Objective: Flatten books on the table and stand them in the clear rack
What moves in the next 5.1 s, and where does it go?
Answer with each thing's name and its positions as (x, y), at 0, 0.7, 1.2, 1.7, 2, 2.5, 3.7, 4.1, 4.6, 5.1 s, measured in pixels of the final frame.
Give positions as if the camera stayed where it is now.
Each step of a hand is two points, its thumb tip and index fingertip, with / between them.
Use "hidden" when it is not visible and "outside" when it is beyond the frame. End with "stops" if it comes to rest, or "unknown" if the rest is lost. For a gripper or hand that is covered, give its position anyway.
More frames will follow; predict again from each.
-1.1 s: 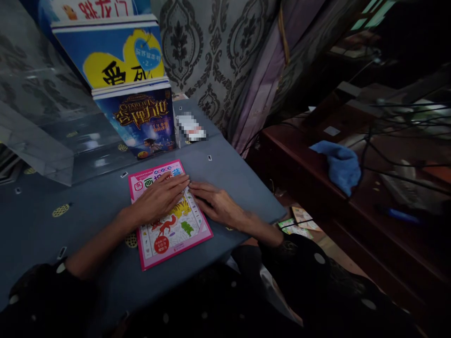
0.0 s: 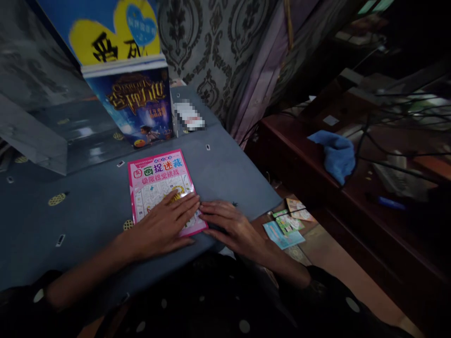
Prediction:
pink picture puzzle book: (166, 195) (162, 177) (162, 179) (161, 178) (161, 178) (159, 183) (142, 195) (142, 195) (143, 196) (148, 199)
left hand: (196, 242)/(205, 204) (196, 204)/(198, 183) (194, 206)/(202, 193) (174, 222)/(194, 207) (154, 234)/(177, 216) (136, 232)/(148, 218) (188, 176)/(186, 167) (185, 171)/(185, 169) (187, 171)/(185, 168) (158, 156)/(159, 149)
right hand: (204, 232)/(195, 219) (201, 200)/(191, 194) (201, 199)/(205, 200) (203, 202)/(196, 198) (202, 202)/(193, 198) (197, 213)/(189, 210) (192, 159)/(185, 162) (197, 152)/(188, 149) (192, 161)/(185, 164) (191, 165)/(187, 169)

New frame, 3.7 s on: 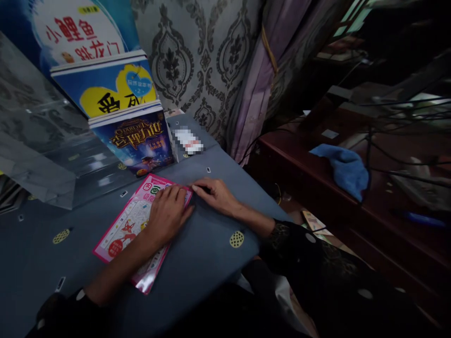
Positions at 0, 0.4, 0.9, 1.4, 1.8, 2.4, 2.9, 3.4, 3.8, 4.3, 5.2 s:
pink picture puzzle book: (143, 228) (143, 228) (144, 229) (149, 231) (148, 231) (148, 232) (148, 232) (147, 229) (146, 229) (148, 230) (154, 239)
left hand: (190, 203)/(187, 193) (186, 198)/(186, 196) (188, 198)/(186, 194) (159, 184)/(160, 176) (160, 185)/(161, 176) (164, 189)/(170, 181) (166, 189)/(170, 180) (173, 193)/(179, 184) (177, 197)/(186, 188) (181, 202)/(191, 193) (161, 192)/(168, 181)
right hand: (192, 187)/(185, 189) (195, 179)/(187, 176) (192, 189)/(186, 191) (191, 193)/(187, 196) (179, 202)/(173, 193) (173, 199)/(165, 190) (184, 213)/(172, 198) (185, 212)/(179, 197) (185, 210)/(185, 201) (167, 259)/(169, 237) (185, 264)/(169, 235)

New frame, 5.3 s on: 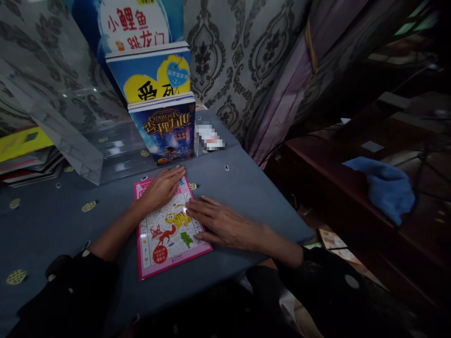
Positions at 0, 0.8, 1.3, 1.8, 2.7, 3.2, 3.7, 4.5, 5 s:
pink picture puzzle book: (168, 223) (169, 221) (168, 219) (167, 220) (165, 223) (172, 238) (172, 299) (182, 217) (183, 219)
left hand: (179, 182)/(187, 172) (176, 187)/(192, 181) (182, 200)/(198, 194) (190, 225)/(205, 215) (184, 280)/(192, 241) (163, 295)/(157, 252) (84, 313)/(93, 290) (149, 208)/(153, 196) (150, 207)/(154, 190)
right hand: (193, 239)/(182, 214) (190, 211)/(181, 193) (198, 226)/(187, 207) (209, 256)/(196, 231) (207, 274)/(195, 250) (208, 288)/(192, 276) unknown

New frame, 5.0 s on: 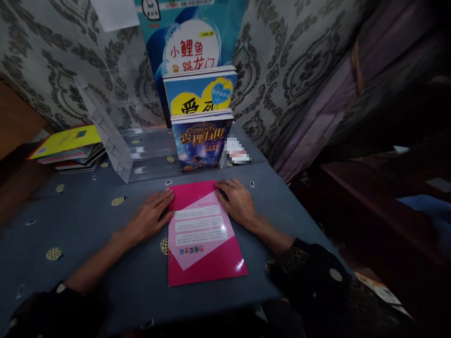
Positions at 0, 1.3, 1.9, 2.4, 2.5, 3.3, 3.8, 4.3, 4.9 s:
left hand: (173, 212)/(177, 195) (205, 203)/(211, 188) (212, 195)/(218, 183) (213, 198)/(220, 188) (214, 200)/(220, 190) (223, 227)/(229, 212) (237, 268)/(243, 244) (240, 311)/(244, 271) (181, 302)/(186, 266)
right hand: (217, 191)/(211, 187) (218, 191)/(209, 187) (223, 194)/(211, 182) (223, 204)/(211, 193) (224, 206)/(211, 194) (237, 231)/(221, 216) (255, 270)/(236, 250) (267, 296)/(243, 273) (235, 283)/(228, 245)

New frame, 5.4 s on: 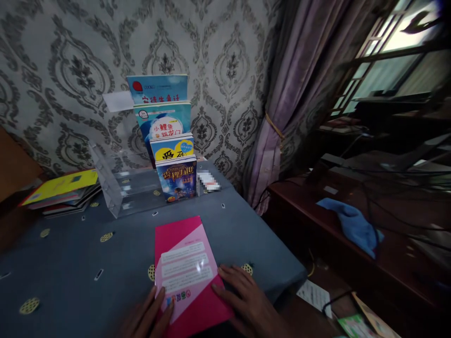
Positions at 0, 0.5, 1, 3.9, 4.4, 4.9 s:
pink picture puzzle book: (187, 269) (183, 261) (170, 215) (111, 111) (119, 122) (117, 123)
right hand: (227, 310)/(210, 284) (209, 285)/(201, 271) (192, 213)/(188, 207) (95, 77)/(77, 38) (145, 216)/(142, 218) (156, 249)/(152, 252)

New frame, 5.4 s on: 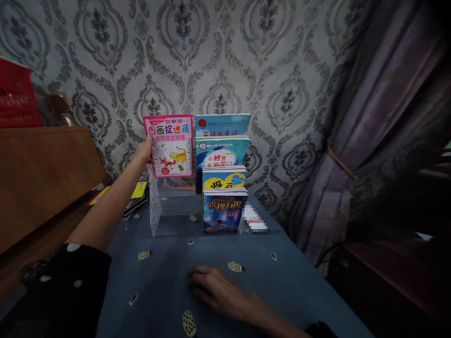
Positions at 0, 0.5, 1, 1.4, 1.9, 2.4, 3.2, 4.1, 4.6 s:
thin yellow book: (131, 192) (131, 192) (131, 192) (131, 192) (131, 192) (131, 192) (120, 193) (112, 257) (113, 269)
left hand: (149, 129)/(156, 142) (149, 132)/(158, 144) (149, 132)/(157, 145) (148, 134)/(156, 146) (147, 136)/(153, 145) (139, 167)/(138, 172) (132, 204)/(134, 200) (85, 282)/(95, 266) (99, 247)/(101, 238)

